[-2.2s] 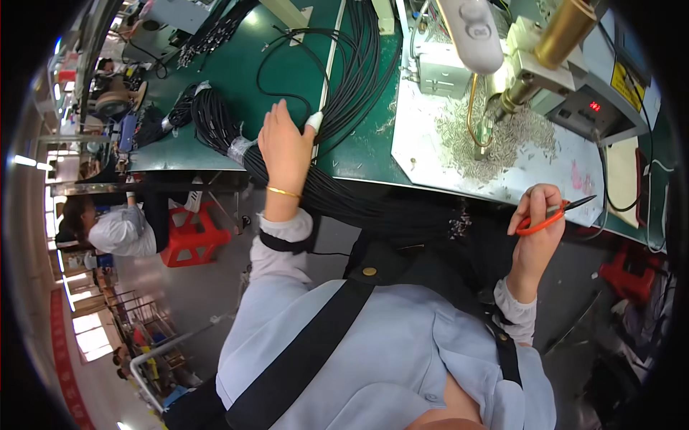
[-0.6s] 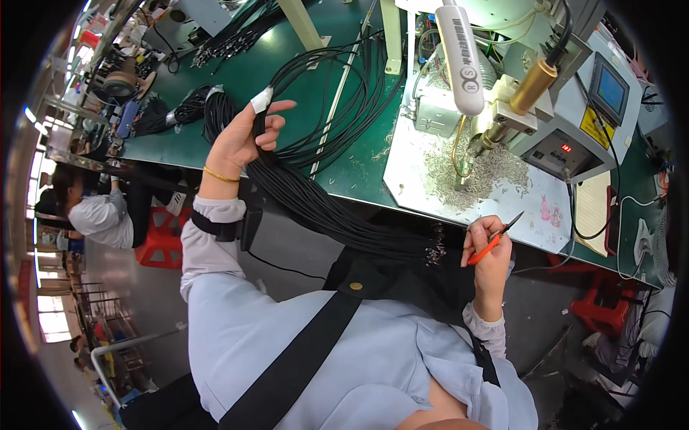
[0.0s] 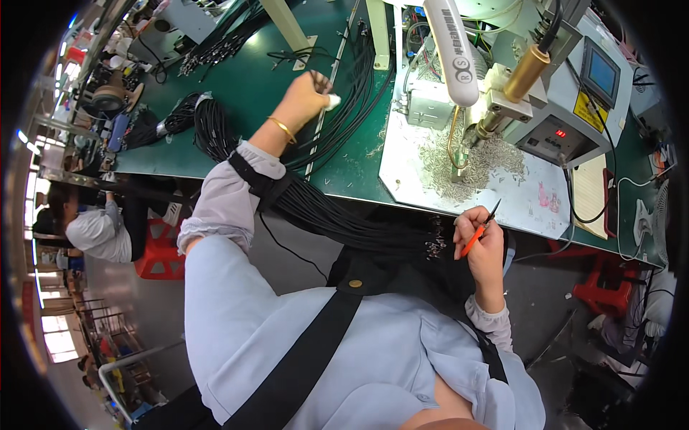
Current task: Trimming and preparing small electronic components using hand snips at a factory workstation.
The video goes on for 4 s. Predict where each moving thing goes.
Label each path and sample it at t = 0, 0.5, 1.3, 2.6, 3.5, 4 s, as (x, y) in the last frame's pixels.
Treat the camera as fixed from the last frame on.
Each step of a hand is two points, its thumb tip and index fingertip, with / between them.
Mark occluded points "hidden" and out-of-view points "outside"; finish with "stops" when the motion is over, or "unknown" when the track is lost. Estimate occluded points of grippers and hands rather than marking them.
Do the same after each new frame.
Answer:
orange-handled snips: (479, 231) (441, 238) (333, 248) (541, 297) (515, 276) (460, 274)
small bunch of black cables with metal connectors: (321, 91) (165, 116) (217, 130) (457, 245) (414, 236) hidden
left hand: (334, 96)/(330, 87) (141, 81)/(166, 67) (211, 91)/(225, 82) (452, 253)/(466, 226) (415, 239)/(419, 236) (450, 246)/(459, 238)
right hand: (461, 217)/(459, 224) (426, 234)/(430, 236) (327, 254)/(310, 242) (547, 265)/(553, 238) (509, 254)/(507, 238) (445, 266)/(468, 221)

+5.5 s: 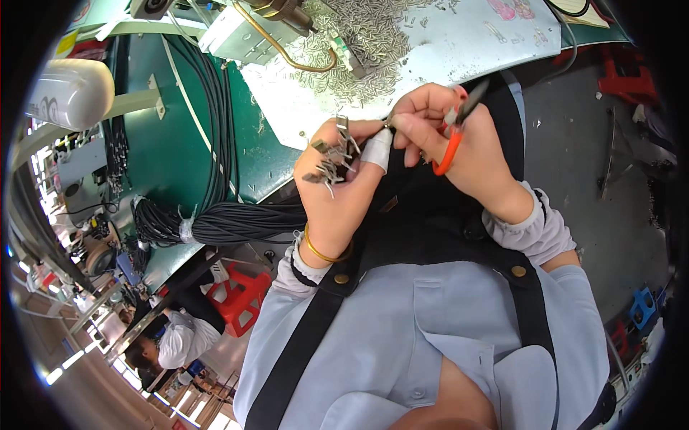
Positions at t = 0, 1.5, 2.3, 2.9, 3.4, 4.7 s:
orange-handled snips: (454, 127) (411, 46) (369, 38) (409, 70) (412, 110) (429, 156)
small bunch of black cables with metal connectors: (336, 163) (306, 100) (297, 101) (296, 126) (350, 154) (316, 157)
left hand: (382, 146)/(377, 125) (323, 57)/(325, 53) (318, 64)/(314, 61) (328, 112)/(331, 101) (372, 146)/(380, 129) (360, 151)/(350, 130)
right hand: (399, 134)/(400, 121) (372, 51)/(388, 69) (346, 44)/(357, 52) (365, 80)/(364, 92) (385, 114)/(382, 98) (386, 129)/(376, 116)

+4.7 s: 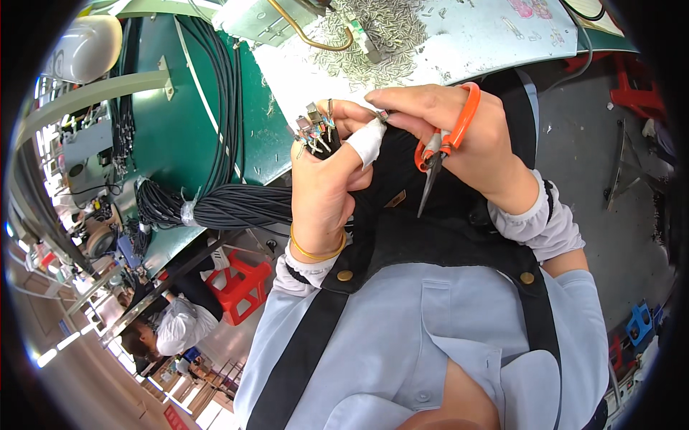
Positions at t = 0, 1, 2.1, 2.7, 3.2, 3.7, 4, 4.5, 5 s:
orange-handled snips: (441, 145) (409, 141) (390, 26) (412, 37) (441, 71) (437, 92) (447, 92) (441, 155) (456, 103)
small bunch of black cables with metal connectors: (325, 140) (310, 145) (307, 85) (311, 91) (343, 132) (345, 130) (347, 131) (330, 132) (336, 140)
left hand: (371, 136)/(361, 114) (369, 129)/(358, 114) (329, 49)/(329, 46) (337, 64)/(339, 52) (378, 129)/(386, 111) (382, 131)/(381, 108) (366, 138)/(382, 121) (371, 134)/(367, 106) (383, 124)/(372, 107)
right hand: (399, 116)/(389, 101) (387, 158)/(416, 141) (362, 35)/(371, 33) (377, 44)/(386, 43) (394, 90)/(400, 89) (396, 98)/(393, 98) (394, 106)/(386, 103) (408, 110)/(398, 98) (402, 105)/(406, 101)

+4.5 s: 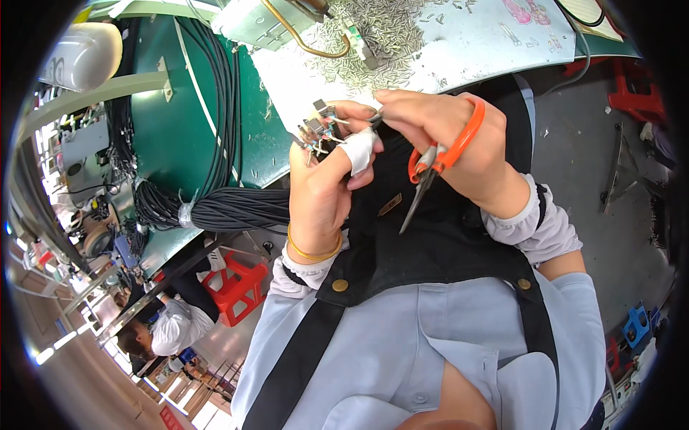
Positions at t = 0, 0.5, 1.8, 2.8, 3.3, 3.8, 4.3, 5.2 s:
orange-handled snips: (435, 161) (451, 110) (387, 23) (426, 59) (435, 62) (386, 24) (388, 25) (434, 103)
small bunch of black cables with metal connectors: (326, 138) (331, 146) (308, 90) (305, 104) (305, 100) (308, 92) (307, 91) (323, 132)
left hand: (366, 140)/(362, 112) (378, 130)/(368, 113) (325, 55)/(324, 47) (340, 93)/(343, 83) (333, 77)/(334, 69) (325, 55)/(323, 48) (330, 53)/(326, 47) (360, 128)/(369, 107)
right hand: (403, 116)/(393, 104) (397, 111)/(401, 107) (358, 30)/(368, 40) (377, 67)/(383, 71) (398, 60)/(400, 60) (355, 35)/(364, 38) (355, 37)/(365, 35) (394, 90)/(389, 75)

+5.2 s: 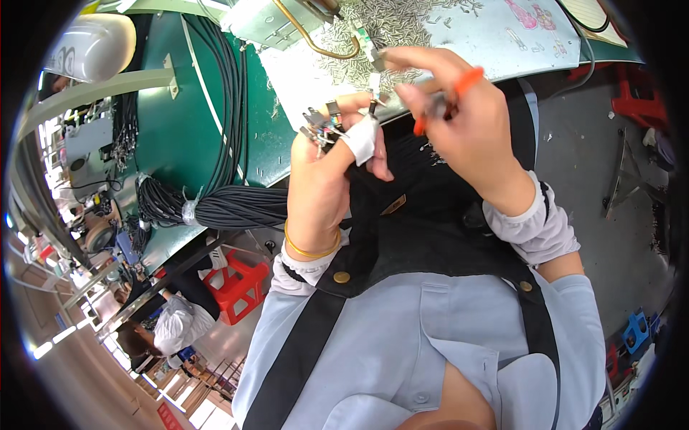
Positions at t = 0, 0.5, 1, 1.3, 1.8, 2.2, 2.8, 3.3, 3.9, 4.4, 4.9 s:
orange-handled snips: (441, 105) (458, 117) (422, 133) (416, 138) (401, 30) (397, 33) (419, 45) (428, 100) (449, 108) (450, 117) (442, 100)
small bunch of black cables with metal connectors: (332, 131) (313, 145) (307, 148) (310, 143) (314, 89) (313, 90) (312, 90) (372, 135) (364, 125) (342, 129) (341, 140)
left hand: (369, 128)/(377, 108) (374, 129)/(367, 109) (367, 126)/(358, 110) (364, 118)/(357, 102) (339, 54)/(337, 49) (337, 55)/(332, 52) (347, 71)/(352, 58) (394, 143)/(410, 117) (390, 140)/(393, 120) (373, 133)/(378, 120) (369, 127)/(370, 117)
right hand: (403, 92)/(398, 77) (404, 114)/(402, 107) (405, 143)/(432, 140) (397, 151)/(429, 153) (371, 36)/(383, 44) (372, 42)/(380, 40) (387, 49)/(388, 51) (413, 98)/(403, 74) (403, 106)/(407, 110) (401, 112)/(402, 107) (395, 125)/(400, 103)

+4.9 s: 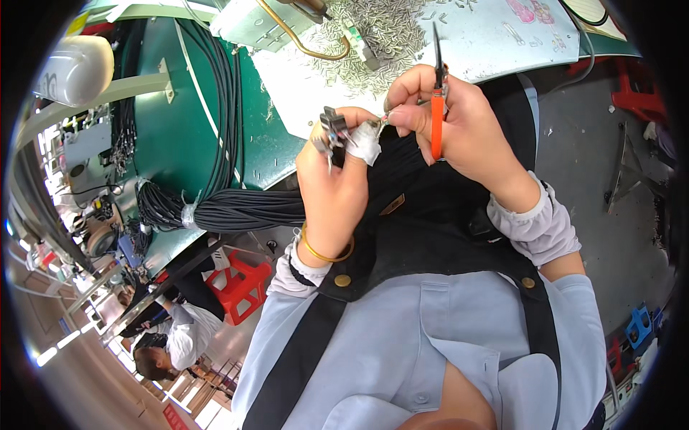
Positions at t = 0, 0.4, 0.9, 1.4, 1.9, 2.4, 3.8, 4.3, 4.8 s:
orange-handled snips: (438, 99) (441, 150) (456, 122) (412, 147) (440, 100) (388, 14) (450, 49) (446, 74) (436, 174)
small bunch of black cables with metal connectors: (336, 142) (325, 134) (319, 143) (315, 147) (303, 94) (300, 88) (311, 96) (368, 117) (335, 133)
left hand: (364, 128)/(365, 118) (371, 127)/(369, 112) (374, 132)/(369, 113) (372, 132)/(365, 114) (340, 71)/(341, 63) (323, 47)/(328, 47) (350, 90)/(358, 74) (380, 125)/(386, 108) (376, 138)/(367, 113)
right hand: (391, 125)/(395, 103) (393, 125)/(400, 104) (401, 126)/(410, 119) (388, 166)/(421, 153) (398, 100)/(411, 127) (368, 22)/(376, 36) (395, 52)/(401, 63) (398, 95)/(401, 83) (408, 118)/(399, 110)

